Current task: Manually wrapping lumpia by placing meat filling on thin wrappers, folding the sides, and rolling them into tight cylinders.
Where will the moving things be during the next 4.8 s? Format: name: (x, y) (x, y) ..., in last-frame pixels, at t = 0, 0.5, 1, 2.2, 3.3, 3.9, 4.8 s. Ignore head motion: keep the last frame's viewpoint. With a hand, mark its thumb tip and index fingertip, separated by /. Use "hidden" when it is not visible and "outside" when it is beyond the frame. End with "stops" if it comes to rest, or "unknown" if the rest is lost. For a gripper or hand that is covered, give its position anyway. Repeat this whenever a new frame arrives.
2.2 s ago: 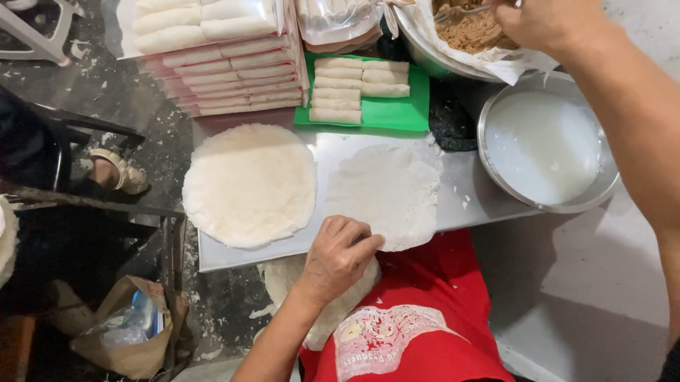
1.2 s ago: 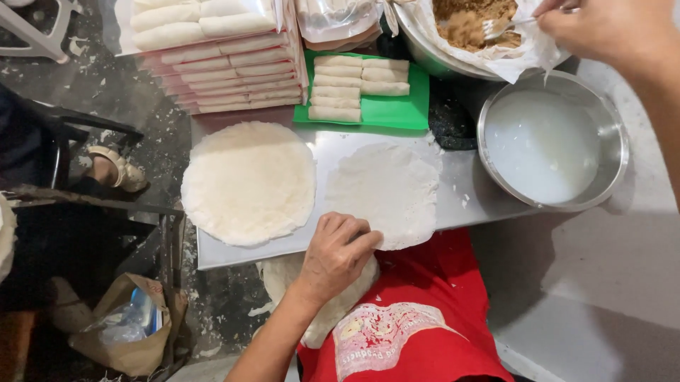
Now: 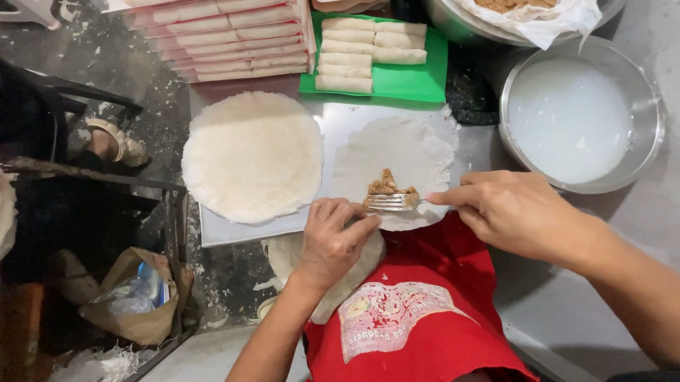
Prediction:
metal fork: (414, 201) (413, 188) (432, 193) (592, 7) stops
thin lumpia wrapper: (394, 172) (393, 171) (392, 171) (395, 154) (401, 156) (375, 156) (383, 154)
left hand: (375, 216)/(375, 219) (374, 216)/(375, 218) (375, 215)/(376, 218) (391, 184)/(393, 174) (389, 177)/(414, 172) (350, 178)/(364, 176) (373, 172)/(371, 166)
right hand: (468, 208)/(433, 196) (460, 199)/(431, 185) (481, 223)/(455, 199) (400, 188)/(397, 180) (448, 182)/(444, 176) (388, 179)/(379, 177) (389, 173)/(393, 169)

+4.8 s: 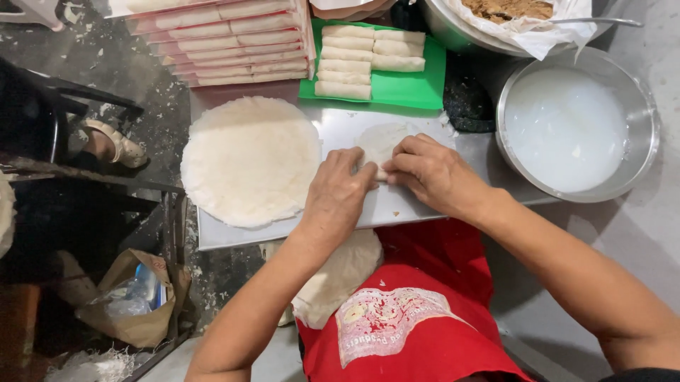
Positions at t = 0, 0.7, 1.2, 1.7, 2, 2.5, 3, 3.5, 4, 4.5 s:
thin lumpia wrapper: (384, 159) (385, 154) (386, 151) (388, 136) (387, 125) (395, 117) (397, 76) stops
left hand: (373, 178)/(372, 171) (373, 152)/(368, 159) (365, 156)/(368, 152) (362, 138)/(369, 138) (366, 133)/(370, 122) (380, 104)/(377, 91) (375, 122)/(377, 111) (187, 175)/(161, 143) (213, 186)/(190, 166) (247, 176)/(204, 149)
right hand: (389, 178)/(394, 175) (392, 160)/(390, 160) (401, 157)/(396, 154) (403, 136)/(398, 137) (404, 136)/(403, 129) (401, 131)/(402, 109) (412, 79)/(418, 71) (350, 130)/(342, 126) (224, 196)/(231, 168) (250, 187)/(250, 181)

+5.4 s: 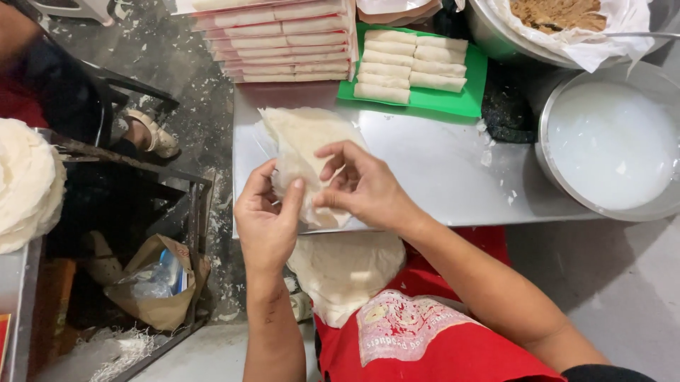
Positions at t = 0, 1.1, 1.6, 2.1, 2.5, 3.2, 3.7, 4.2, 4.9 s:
thin lumpia wrapper: (308, 178) (337, 164) (342, 149) (344, 139) (393, 154) (409, 165) (398, 171) (410, 179) (417, 182)
stack of round wrappers: (313, 162) (339, 192) (346, 191) (346, 188) (297, 166) (277, 152) stops
left hand: (301, 181)/(286, 158) (296, 198)/(295, 165) (302, 173)/(303, 161) (333, 139)/(310, 103) (250, 138)/(247, 143) (259, 106)/(248, 90) (435, 234)/(424, 218) (402, 221)/(417, 222) (404, 220)/(415, 228)
right hand: (312, 205)/(316, 161) (352, 150)/(342, 142) (356, 146)/(347, 129) (342, 151)/(350, 110) (414, 141)/(415, 133) (465, 154)/(461, 128) (539, 180)/(559, 154) (403, 189)/(409, 135) (438, 152)/(443, 119)

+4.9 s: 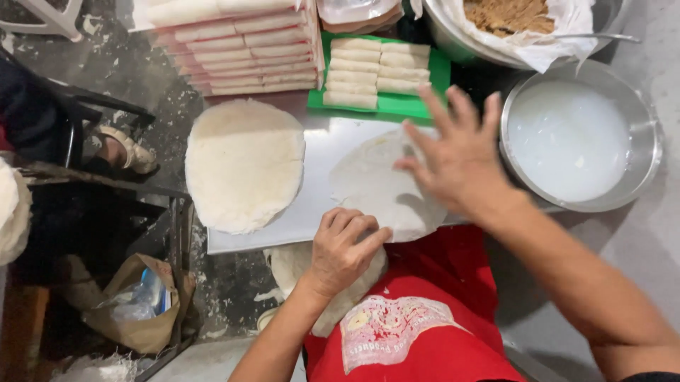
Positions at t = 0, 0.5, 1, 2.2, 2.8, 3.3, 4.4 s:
metal fork: (588, 35) outside (508, 93) (436, 189) (427, 209) (541, 7) hidden
portion of brown meat filling: hidden hidden (451, 90) (394, 209) (397, 212) (399, 217) hidden
left hand: (377, 223)/(388, 230) (388, 230)/(388, 230) (367, 223)/(385, 230) (372, 224)/(383, 232) (376, 225)/(383, 233) (394, 238)/(385, 239) (394, 213)/(395, 209)
right hand: (406, 154)/(409, 121) outside (577, 101)/(560, 110) (493, 197)/(460, 189) (482, 212)/(450, 206) (610, 28)/(575, 19) (407, 215)/(408, 213)

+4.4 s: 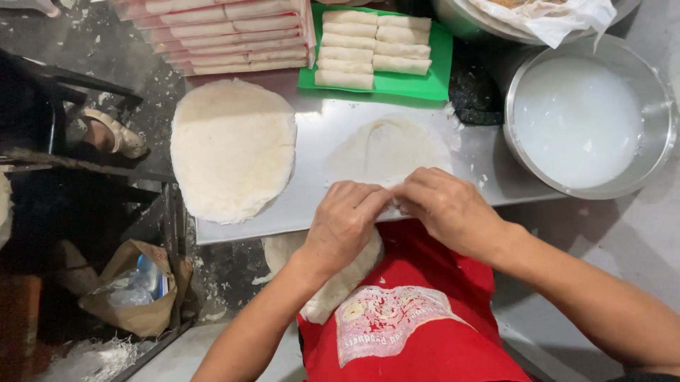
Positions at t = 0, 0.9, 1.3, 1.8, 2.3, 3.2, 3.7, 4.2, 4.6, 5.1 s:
thin lumpia wrapper: (388, 164) (374, 155) (376, 154) (385, 156) (385, 150) (384, 138) (385, 124) (384, 112) (410, 80) (402, 75)
left hand: (388, 202)/(389, 197) (364, 188)/(371, 184) (362, 185)/(372, 181) (379, 178)/(383, 178) (371, 172)/(370, 169) (359, 148)/(364, 146) (358, 136)/(365, 130) (377, 115)/(378, 93) (359, 80)/(361, 67) (375, 74)/(375, 72)
right hand: (402, 203)/(403, 201) (406, 175)/(389, 172) (394, 181)/(373, 182) (393, 179)/(391, 175) (396, 163)/(395, 163) (404, 135)/(396, 137) (399, 125)/(396, 123) (391, 126)/(389, 103) (421, 91)/(427, 80) (416, 77)/(418, 65)

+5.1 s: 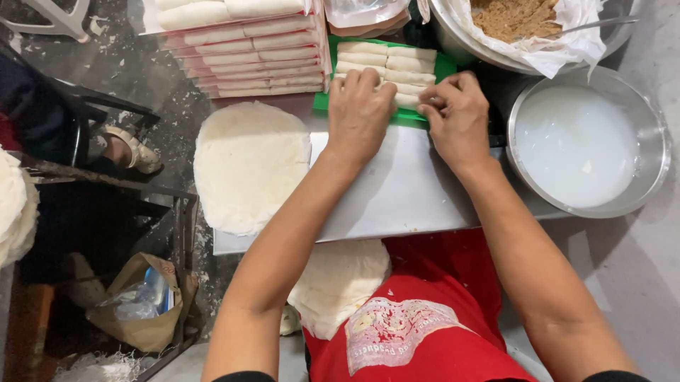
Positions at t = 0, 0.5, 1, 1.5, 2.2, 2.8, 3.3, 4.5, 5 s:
stack of round wrappers: (252, 168) (252, 168) (252, 167) (251, 161) (262, 189) (269, 184) (274, 183) (282, 192) (280, 207)
thin lumpia wrapper: hidden hidden hidden hidden (261, 192) (267, 194) (270, 194) (296, 160) (292, 168)
left hand: (384, 100)/(385, 99) (379, 119)/(372, 109) (270, 160)/(248, 141) (199, 198)/(174, 173) (235, 223)/(160, 185) (271, 219)/(205, 177) (268, 228)/(201, 177) (243, 184)/(230, 164) (280, 175)/(261, 156)
right hand: (422, 104)/(424, 93) (428, 110)/(426, 88) (285, 201)/(278, 202) (266, 200)/(267, 202) (288, 232)/(283, 233) (279, 221)/(275, 207) (297, 197)/(288, 193) (333, 153)/(307, 141) (267, 145)/(270, 145)

